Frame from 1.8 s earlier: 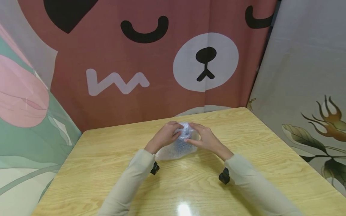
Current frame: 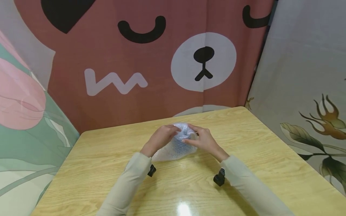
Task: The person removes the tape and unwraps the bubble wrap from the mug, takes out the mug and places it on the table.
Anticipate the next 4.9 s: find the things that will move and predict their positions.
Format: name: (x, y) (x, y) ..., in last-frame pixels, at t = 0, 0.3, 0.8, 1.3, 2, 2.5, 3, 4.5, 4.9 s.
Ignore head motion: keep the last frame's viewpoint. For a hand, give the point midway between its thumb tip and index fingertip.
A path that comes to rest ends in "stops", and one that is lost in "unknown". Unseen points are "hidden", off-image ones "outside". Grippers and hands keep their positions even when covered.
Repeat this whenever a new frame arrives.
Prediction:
left hand: (179, 133) (178, 132) (176, 131) (174, 130) (172, 128) (175, 130) (175, 133) (168, 131) (174, 131)
right hand: (186, 133) (186, 133) (186, 133) (186, 133) (187, 133) (189, 131) (190, 133) (194, 129) (190, 131)

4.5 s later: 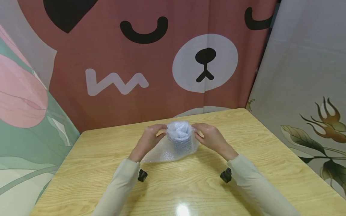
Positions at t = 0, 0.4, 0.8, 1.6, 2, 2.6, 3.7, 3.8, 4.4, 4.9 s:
left hand: (169, 131) (174, 132) (174, 133) (171, 130) (170, 128) (168, 126) (163, 121) stops

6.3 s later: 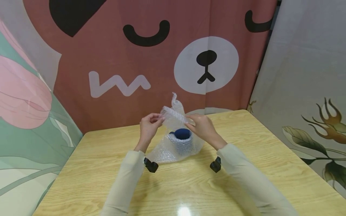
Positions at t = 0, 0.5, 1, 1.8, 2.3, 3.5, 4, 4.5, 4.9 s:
clear bubble wrap sheet: (180, 136) (180, 136) (181, 136) (185, 134) (188, 132) (194, 131) (196, 131) stops
left hand: (165, 118) (163, 116) (167, 122) (178, 132) (180, 134) (181, 135) unknown
right hand: (186, 120) (187, 117) (190, 115) (195, 112) (200, 111) (219, 114) (223, 118) (227, 123) (229, 128)

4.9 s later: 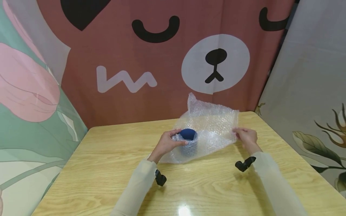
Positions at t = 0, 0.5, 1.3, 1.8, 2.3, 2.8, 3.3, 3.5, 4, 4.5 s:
left hand: (186, 136) (187, 136) (186, 134) (179, 129) (177, 130) (178, 133) (179, 136) stops
right hand: (236, 130) (238, 133) (240, 127) (238, 123) (227, 120) (207, 127) (204, 132) stops

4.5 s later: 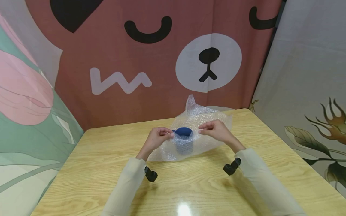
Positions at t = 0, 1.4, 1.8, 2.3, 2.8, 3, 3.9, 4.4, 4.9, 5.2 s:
clear bubble wrap sheet: (195, 133) (195, 134) (195, 134) (195, 135) (196, 136) (196, 137) (196, 143) (197, 148) (197, 151) (197, 152)
left hand: (175, 135) (176, 141) (177, 146) (176, 149) (176, 153) (176, 155) (177, 172) (182, 188) (184, 194) (184, 196)
right hand: (200, 131) (207, 140) (210, 144) (214, 147) (215, 149) (215, 151) (218, 164) (221, 171) (222, 176) (223, 177)

